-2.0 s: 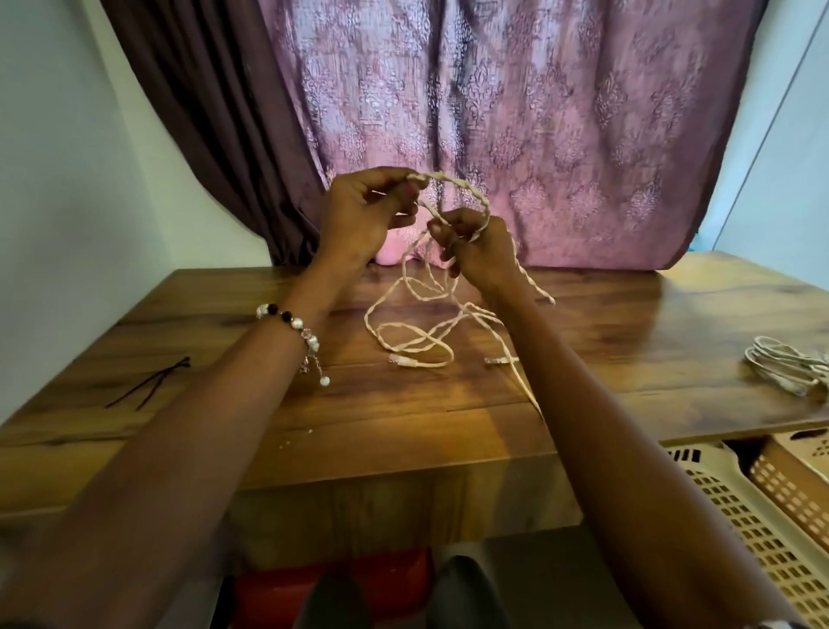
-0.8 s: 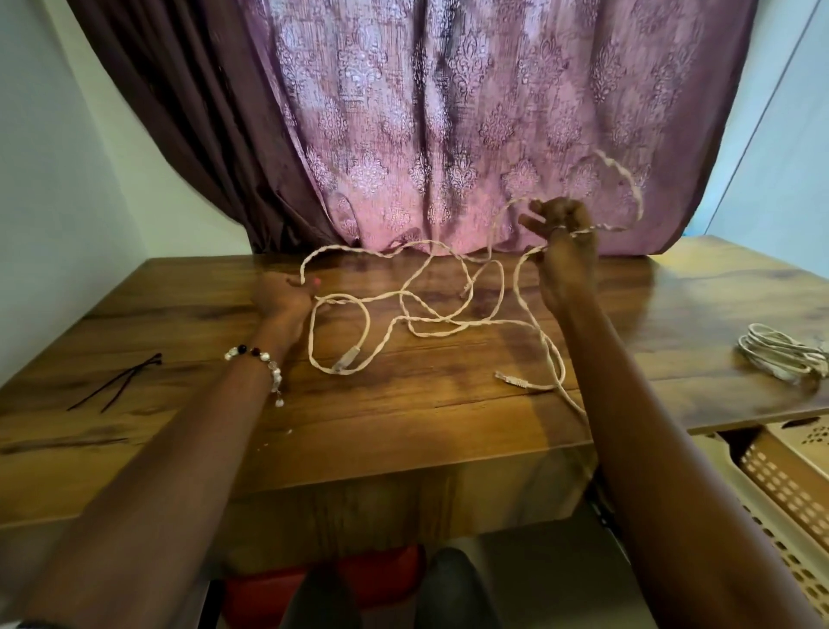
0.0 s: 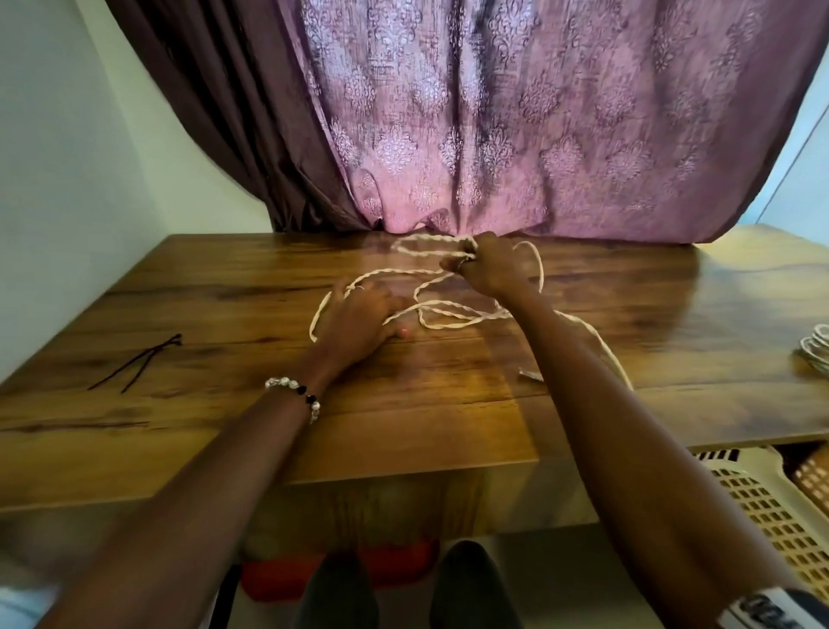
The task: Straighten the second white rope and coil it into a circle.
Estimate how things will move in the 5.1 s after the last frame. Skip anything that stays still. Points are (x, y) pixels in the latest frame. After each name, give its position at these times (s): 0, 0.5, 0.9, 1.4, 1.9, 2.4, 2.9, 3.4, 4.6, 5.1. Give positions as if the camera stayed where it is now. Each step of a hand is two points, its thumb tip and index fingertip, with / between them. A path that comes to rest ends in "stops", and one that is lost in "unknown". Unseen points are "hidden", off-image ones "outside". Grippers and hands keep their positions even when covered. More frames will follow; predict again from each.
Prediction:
white twisted rope cable: (395, 296) (388, 292) (412, 294) (411, 283) (391, 263) (381, 270) (384, 280) (382, 284) (372, 272) (361, 279)
white twisted rope cable: (499, 266) (512, 290) (503, 220) (595, 155) (556, 251) (523, 323) (508, 323) (512, 307) (543, 316) (538, 349)
left hand: (408, 326)/(413, 297) (409, 326)/(411, 305) (420, 321)/(423, 307) (398, 291)/(401, 277) (357, 255)/(352, 254) (382, 276)/(375, 273) (391, 289)/(383, 287) (397, 287)/(381, 295) (361, 293)/(360, 300) (358, 288)/(353, 292)
right hand: (442, 259)/(462, 262) (434, 306)/(445, 303) (488, 197)/(482, 194) (582, 115)/(562, 115) (521, 265)/(514, 263) (548, 273)/(524, 253) (475, 263)/(478, 238) (444, 278)/(436, 278) (554, 192)/(547, 183) (528, 318)/(527, 305)

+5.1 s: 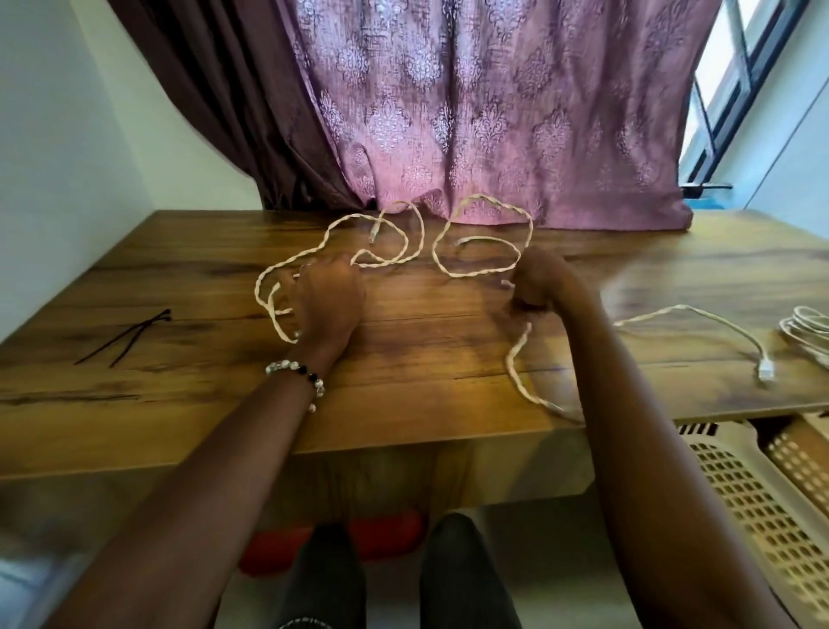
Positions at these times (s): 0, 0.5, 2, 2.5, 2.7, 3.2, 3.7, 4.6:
white twisted rope cable: (352, 257) (366, 250) (318, 288) (337, 241) (342, 229) (367, 224) (339, 238) (351, 224)
white twisted rope cable: (527, 328) (516, 308) (509, 277) stops
left hand: (350, 265)/(345, 270) (372, 260)/(364, 260) (289, 274)/(280, 278) (247, 256)/(262, 229) (283, 217)/(300, 198) (349, 231)/(314, 202) (283, 203)/(298, 215) (280, 203)/(295, 192)
right hand: (518, 297)/(517, 285) (473, 242)/(471, 210) (357, 348)/(328, 314) (372, 235)/(360, 236) (393, 218)/(377, 230) (405, 207)/(389, 221) (376, 252)/(392, 262) (388, 238)/(417, 198)

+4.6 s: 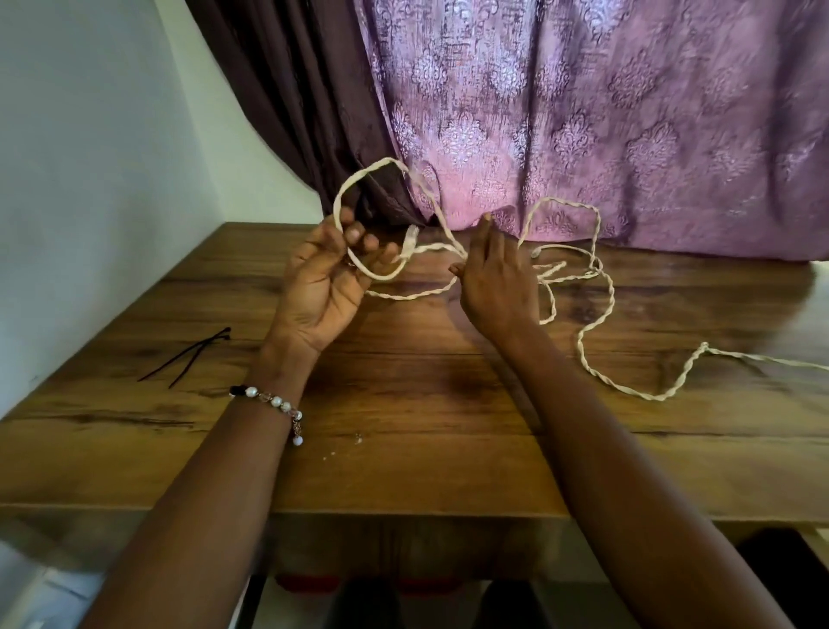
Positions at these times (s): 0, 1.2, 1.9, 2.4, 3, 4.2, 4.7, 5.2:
white twisted rope cable: (421, 249) (394, 289) (421, 298) (393, 279) (400, 258) (420, 302) (417, 323) (363, 269)
left hand: (350, 229)/(365, 215) (344, 229)/(352, 213) (399, 257)/(405, 295) (316, 218)/(334, 240) (289, 218)/(312, 231) (391, 257)/(379, 291) (395, 272)/(402, 289) (301, 237)/(306, 261)
right hand: (457, 262)/(491, 219) (429, 287)/(408, 282) (435, 249)/(431, 230) (465, 260)/(461, 233) (439, 283)/(426, 243) (423, 253)/(430, 247) (422, 282)/(401, 266) (426, 328)/(402, 292)

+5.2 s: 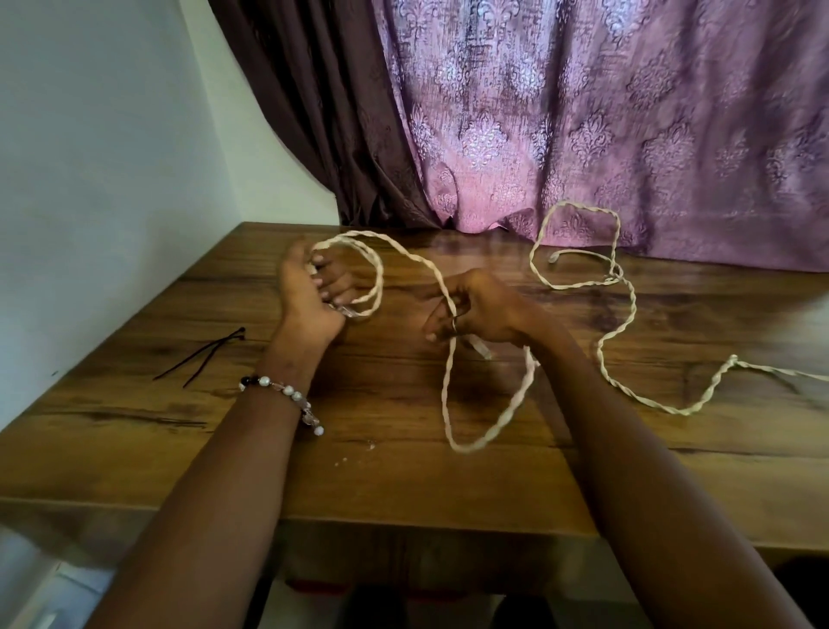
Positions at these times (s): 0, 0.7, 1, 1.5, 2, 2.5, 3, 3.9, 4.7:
white twisted rope cable: (378, 272) (375, 285) (396, 271) (411, 288) (407, 300) (366, 270) (389, 283) (421, 313) (359, 285)
left hand: (317, 238)/(321, 263) (352, 226)/(390, 244) (412, 291)/(399, 285) (383, 236)/(410, 274) (410, 263)/(411, 277) (320, 236)/(331, 256) (391, 244)/(414, 262) (411, 258)/(414, 292) (339, 237)/(368, 260)
right hand: (441, 333)/(418, 296) (409, 310)/(404, 295) (427, 321)/(415, 301) (454, 254)/(455, 266) (430, 280)/(428, 270) (427, 313)/(427, 306) (398, 312)/(389, 301) (428, 300)/(437, 291) (421, 308)/(399, 313)

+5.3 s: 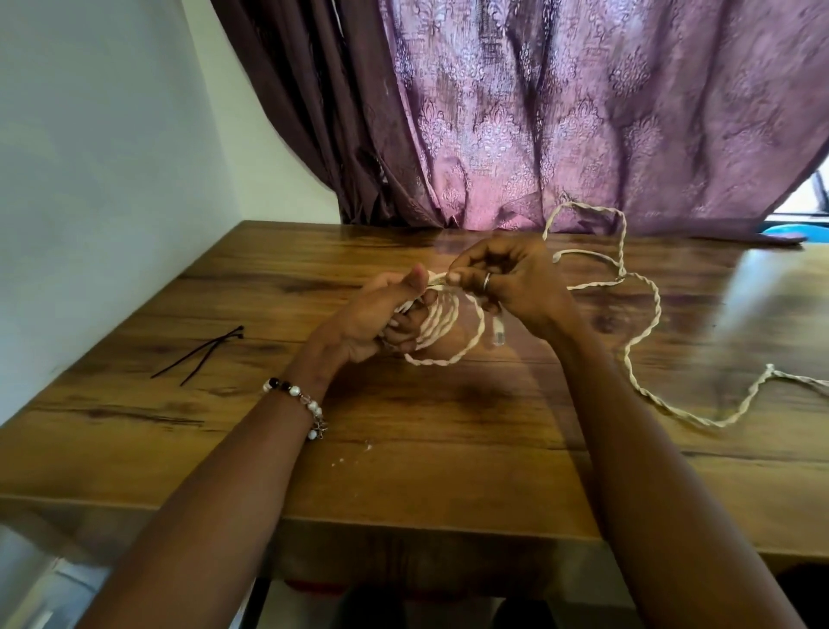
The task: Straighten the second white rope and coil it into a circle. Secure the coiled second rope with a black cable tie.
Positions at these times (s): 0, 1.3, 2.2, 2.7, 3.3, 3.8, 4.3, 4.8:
white twisted rope cable: (440, 319) (427, 307) (422, 315) (421, 324) (384, 317) (392, 320) (390, 322) (417, 310)
black cable tie: (197, 349) (197, 349) (197, 349) (197, 349) hidden hidden hidden (329, 275)
left hand: (423, 266)/(429, 305) (412, 274)/(418, 287) (417, 257)/(417, 298) (402, 243)/(418, 291) (254, 287)/(255, 290) (243, 323)/(247, 328) (233, 296)/(234, 290) (326, 243)/(327, 240)
right hand: (448, 276)/(453, 272) (453, 298)/(428, 265) (436, 259)/(427, 286) (419, 256)/(410, 279) (392, 273)/(395, 284) (402, 276)/(410, 290) (398, 277)/(405, 293) (422, 266)/(430, 278)

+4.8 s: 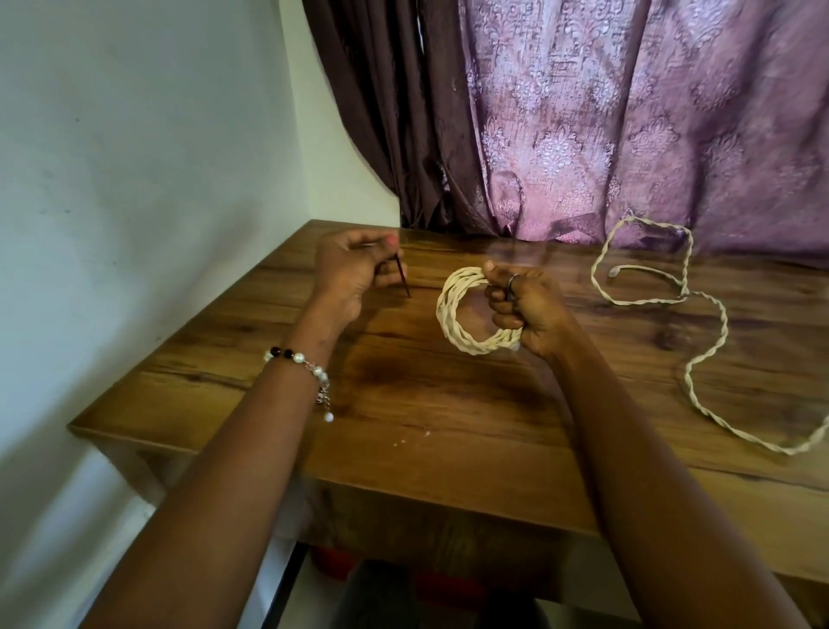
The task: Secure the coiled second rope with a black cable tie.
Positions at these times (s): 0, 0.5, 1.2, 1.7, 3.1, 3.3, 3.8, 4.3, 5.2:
white twisted rope cable: (475, 311) (485, 330) (480, 331) (484, 331) (463, 306) (463, 305) (455, 293) (454, 282) (464, 283)
black cable tie: (402, 272) (465, 289) (460, 269) (471, 266) (457, 276) (456, 274) (449, 290) (471, 292) (471, 293)
left hand: (397, 243)/(397, 240) (457, 264)/(454, 253) (448, 251)/(445, 252) (477, 295)/(483, 297) (441, 273)/(462, 278) (443, 272)/(461, 279) (430, 260)/(434, 254) (431, 249)/(431, 238) (432, 239)/(446, 260)
right hand: (484, 270)/(490, 282) (470, 282)/(466, 288) (468, 290)/(462, 290) (479, 288)/(473, 285) (465, 292)/(466, 291) (467, 293)/(465, 292) (472, 305)/(465, 312) (476, 293)/(460, 299) (462, 276)/(451, 276)

